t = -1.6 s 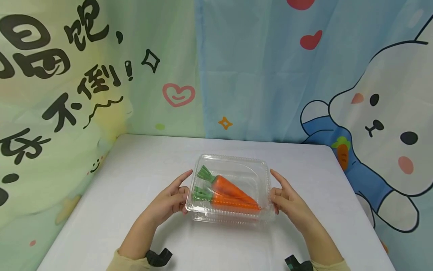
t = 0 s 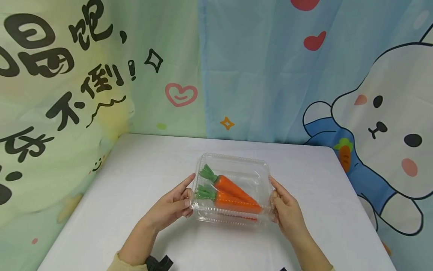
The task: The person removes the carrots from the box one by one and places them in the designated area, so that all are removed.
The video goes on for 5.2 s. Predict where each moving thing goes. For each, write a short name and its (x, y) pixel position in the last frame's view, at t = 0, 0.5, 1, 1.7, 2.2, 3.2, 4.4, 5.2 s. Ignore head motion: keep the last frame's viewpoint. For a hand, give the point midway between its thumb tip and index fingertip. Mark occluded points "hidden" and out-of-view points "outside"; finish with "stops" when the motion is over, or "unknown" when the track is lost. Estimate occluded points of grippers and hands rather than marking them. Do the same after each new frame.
clear plastic clamshell box: (233, 186) (232, 186) (229, 185) (227, 185) (225, 185) stops
left hand: (198, 187) (200, 186) (197, 180) (197, 181) (194, 181) (193, 181) (195, 180) (193, 177)
right hand: (274, 184) (273, 182) (273, 184) (272, 190) (269, 191) (268, 191) (262, 191) (267, 186)

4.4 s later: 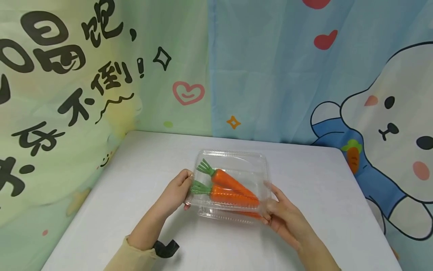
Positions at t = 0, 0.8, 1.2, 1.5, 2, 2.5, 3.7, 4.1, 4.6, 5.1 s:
clear plastic clamshell box: (229, 183) (229, 182) (230, 180) (230, 178) (231, 172) (231, 170) (232, 179) stops
right hand: (269, 191) (274, 186) (278, 173) (280, 162) (279, 149) (273, 139) (267, 147) (257, 150) (236, 177) (242, 174)

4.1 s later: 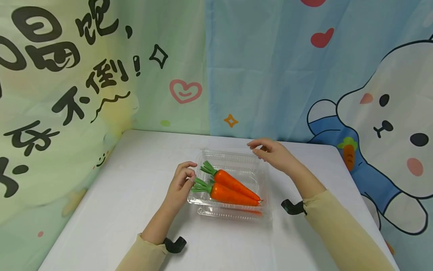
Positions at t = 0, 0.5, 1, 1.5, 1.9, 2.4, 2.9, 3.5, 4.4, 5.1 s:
orange toy carrot: (228, 196) (228, 196) (228, 196) (228, 196) (228, 195) (228, 195) (230, 193) (239, 168) (272, 160) (284, 177)
right hand: (255, 149) (234, 175) (241, 173) (227, 181) (224, 189) (224, 190) (226, 185) (238, 158) (273, 149) (285, 165)

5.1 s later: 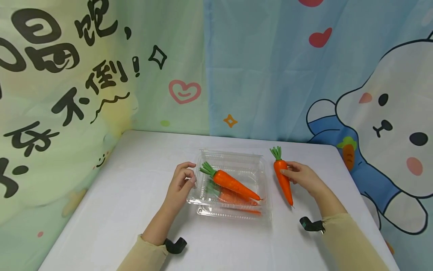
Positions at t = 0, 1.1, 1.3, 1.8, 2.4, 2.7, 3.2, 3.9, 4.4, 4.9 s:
right hand: (285, 165) (285, 173) (285, 173) (286, 172) (285, 153) (266, 147) (240, 160) (226, 170) (225, 177) (225, 178)

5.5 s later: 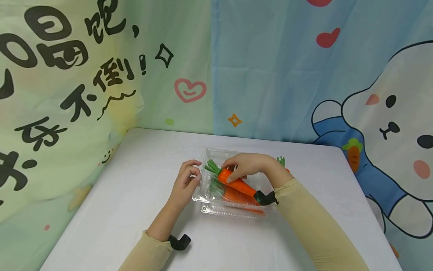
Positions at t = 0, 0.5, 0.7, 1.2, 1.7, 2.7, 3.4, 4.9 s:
orange toy carrot: (235, 181) (235, 176) (235, 172) (241, 165) (252, 158) (298, 175) (300, 185) (301, 185)
right hand: (229, 177) (229, 169) (230, 165) (237, 156) (248, 146) (297, 162) (299, 171) (302, 161)

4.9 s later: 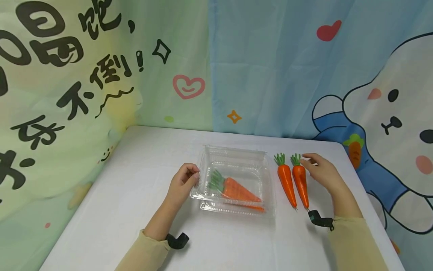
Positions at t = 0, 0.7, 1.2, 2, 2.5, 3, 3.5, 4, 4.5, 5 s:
clear plastic clamshell box: (232, 175) (232, 175) (231, 174) (187, 162) (172, 161) (165, 162) stops
left hand: (205, 172) (206, 171) (203, 170) (158, 162) (146, 164) (140, 166) (136, 163) (179, 172) (206, 190) (209, 189)
right hand: (302, 158) (274, 166) (275, 166) (277, 176) (277, 178) (277, 182) stops

